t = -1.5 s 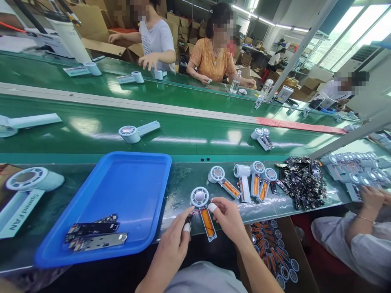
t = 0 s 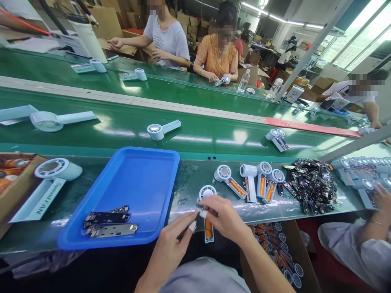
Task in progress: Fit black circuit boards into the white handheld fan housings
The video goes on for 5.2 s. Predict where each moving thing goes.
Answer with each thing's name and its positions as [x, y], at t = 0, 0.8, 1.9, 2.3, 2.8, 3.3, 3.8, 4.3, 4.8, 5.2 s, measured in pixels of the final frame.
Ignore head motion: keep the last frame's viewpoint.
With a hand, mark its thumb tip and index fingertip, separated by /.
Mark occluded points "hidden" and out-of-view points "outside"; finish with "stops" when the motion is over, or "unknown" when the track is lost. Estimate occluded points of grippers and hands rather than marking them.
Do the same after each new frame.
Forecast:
white handheld fan housing with orange battery: [208, 212] [209, 207] [209, 205] [207, 206] [204, 202] [208, 207] [204, 201] [205, 198] [203, 195] [206, 187]
long black circuit board: [183, 233] [217, 235] [230, 228] [228, 230] [216, 213] [217, 212] [217, 211] [215, 209] [205, 208] [208, 195]
left hand: [192, 223]/[200, 213] [194, 216]/[203, 218] [209, 209]/[208, 200] [213, 212]/[210, 199] [207, 206]/[205, 199] [202, 209]/[206, 197] [206, 205]/[205, 199] [205, 202]/[206, 193] [202, 202]/[199, 192] [179, 200]/[186, 192]
right hand: [204, 210]/[195, 209] [207, 217]/[205, 214] [219, 210]/[214, 211] [216, 216]/[213, 211] [220, 214]/[218, 217] [209, 210]/[213, 230] [212, 213]/[210, 212] [214, 216]/[212, 198] [208, 223]/[204, 198] [213, 205]/[214, 186]

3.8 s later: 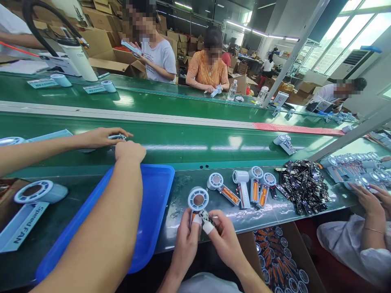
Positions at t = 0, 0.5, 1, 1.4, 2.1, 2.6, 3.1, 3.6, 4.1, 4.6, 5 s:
white handheld fan housing with orange battery: [197, 212] [198, 208] [196, 205] [198, 197] [203, 197] [203, 197] [203, 197] [198, 196] [196, 194] [197, 194] [189, 195]
white handheld fan housing with orange battery: [222, 189] [222, 189] [222, 189] [222, 189] [223, 189] [222, 191] [223, 203] stops
long black circuit board: [209, 221] [208, 218] [199, 218] [200, 204] [214, 201] [214, 201] [214, 201] hidden hidden hidden [189, 206]
long black circuit board: [100, 236] [100, 236] [100, 236] [100, 236] [119, 219] [159, 195] [144, 193] [186, 198] [187, 193] [188, 192] [174, 195]
left hand: [199, 216]/[198, 209] [198, 212]/[199, 203] [195, 213]/[193, 202] [172, 213]/[179, 203] [119, 204]/[120, 205] [141, 198]/[139, 194] [147, 195]/[144, 197] [190, 199]/[185, 186] [190, 196]/[191, 177] [190, 195]/[191, 177] [176, 197]/[177, 188]
right hand: [204, 223]/[204, 222] [208, 226]/[205, 207] [203, 234]/[198, 208] [207, 214]/[206, 195] [232, 203]/[227, 194] [227, 197]/[220, 186] [226, 210]/[218, 201] [208, 203]/[201, 194] [203, 209]/[198, 192] [199, 214]/[196, 193] [189, 226]/[192, 197]

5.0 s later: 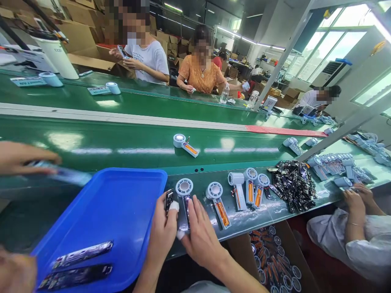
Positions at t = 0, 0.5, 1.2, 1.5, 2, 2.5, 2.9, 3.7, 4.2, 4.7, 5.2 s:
white handheld fan housing with orange battery: [219, 203] [217, 203] [210, 214] stops
long black circuit board: [169, 202] [199, 221] [193, 227] [194, 226] [192, 226] [197, 225] [198, 223] [199, 223] stops
left hand: [171, 203]/[171, 193] [199, 227]/[202, 216] [198, 224]/[199, 219] [203, 221]/[202, 218] [200, 223]/[200, 221] [198, 224]/[200, 236] [195, 227]/[200, 235] stops
right hand: [185, 234]/[188, 202] [221, 211]/[214, 205] [212, 219]/[202, 218] [208, 221]/[200, 220] [208, 220]/[202, 222] [206, 218]/[206, 226] [209, 216]/[204, 218] [208, 219]/[203, 221] [206, 221]/[202, 222] [206, 223]/[203, 224] [208, 223]/[203, 218]

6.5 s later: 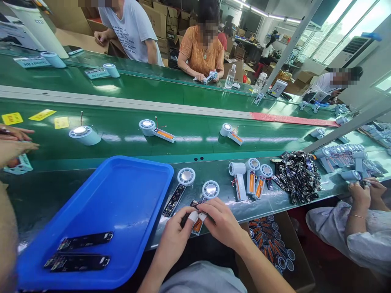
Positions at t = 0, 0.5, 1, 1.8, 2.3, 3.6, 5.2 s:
white handheld fan housing with orange battery: [205, 205] [205, 205] [205, 205] [205, 207] [204, 207] [203, 206] [215, 197]
long black circuit board: [189, 213] [189, 214] [185, 217] [186, 215] [184, 211] [185, 218] [224, 218]
left hand: [198, 212]/[200, 216] [193, 214]/[190, 203] [192, 214]/[197, 206] [186, 218]/[192, 201] [180, 220]/[197, 207] [188, 218]/[196, 207] [208, 187]/[219, 198]
right hand: [201, 215]/[193, 211] [203, 206]/[197, 207] [204, 203]/[195, 200] [214, 215]/[203, 216] [209, 207]/[203, 209] [201, 205]/[194, 205] [218, 204]/[216, 204]

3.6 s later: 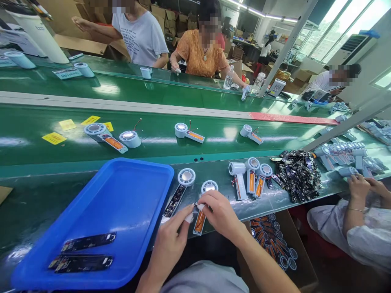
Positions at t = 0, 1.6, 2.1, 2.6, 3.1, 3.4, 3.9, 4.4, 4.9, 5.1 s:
white handheld fan housing with orange battery: [204, 206] [215, 197] [204, 201] [205, 201] [207, 201] [207, 201] [207, 202] [209, 205] [205, 201] [206, 198]
long black circuit board: [186, 218] [224, 217] [219, 207] [224, 202] [221, 200] [222, 201] [217, 215] [214, 213] [211, 211] [214, 211]
left hand: [189, 218]/[196, 207] [208, 187]/[220, 198] [206, 200]/[206, 196] [204, 200]/[206, 196] unknown
right hand: [202, 205]/[194, 206] [219, 203]/[217, 204] [212, 209]/[212, 196] [225, 201]/[217, 199] [229, 201]/[218, 197] [229, 202]/[219, 197] [218, 217]/[219, 219] [211, 205]/[218, 224] [210, 218]/[209, 205] [215, 216]/[211, 198]

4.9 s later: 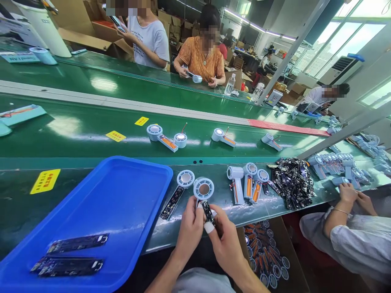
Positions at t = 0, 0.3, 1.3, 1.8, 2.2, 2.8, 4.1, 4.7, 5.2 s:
white handheld fan housing with orange battery: [202, 203] [204, 201] [213, 192] [210, 192] [216, 189] stops
long black circuit board: [172, 203] [172, 203] [172, 203] [180, 203] stops
long black circuit board: [208, 214] [212, 215] [215, 201] [212, 197] [219, 198] stops
left hand: [202, 205]/[204, 201] [202, 204]/[205, 196] [202, 205]/[206, 198] [184, 211]/[182, 198] [182, 215]/[182, 201] [183, 214]/[182, 199] [184, 210]/[182, 193] stops
right hand: [208, 221]/[207, 208] [213, 220]/[209, 201] [216, 210]/[219, 190] [217, 204]/[213, 187] [220, 202]/[218, 190] [218, 204]/[217, 193] [219, 203]/[215, 189] [218, 203]/[216, 189] [215, 206]/[215, 189]

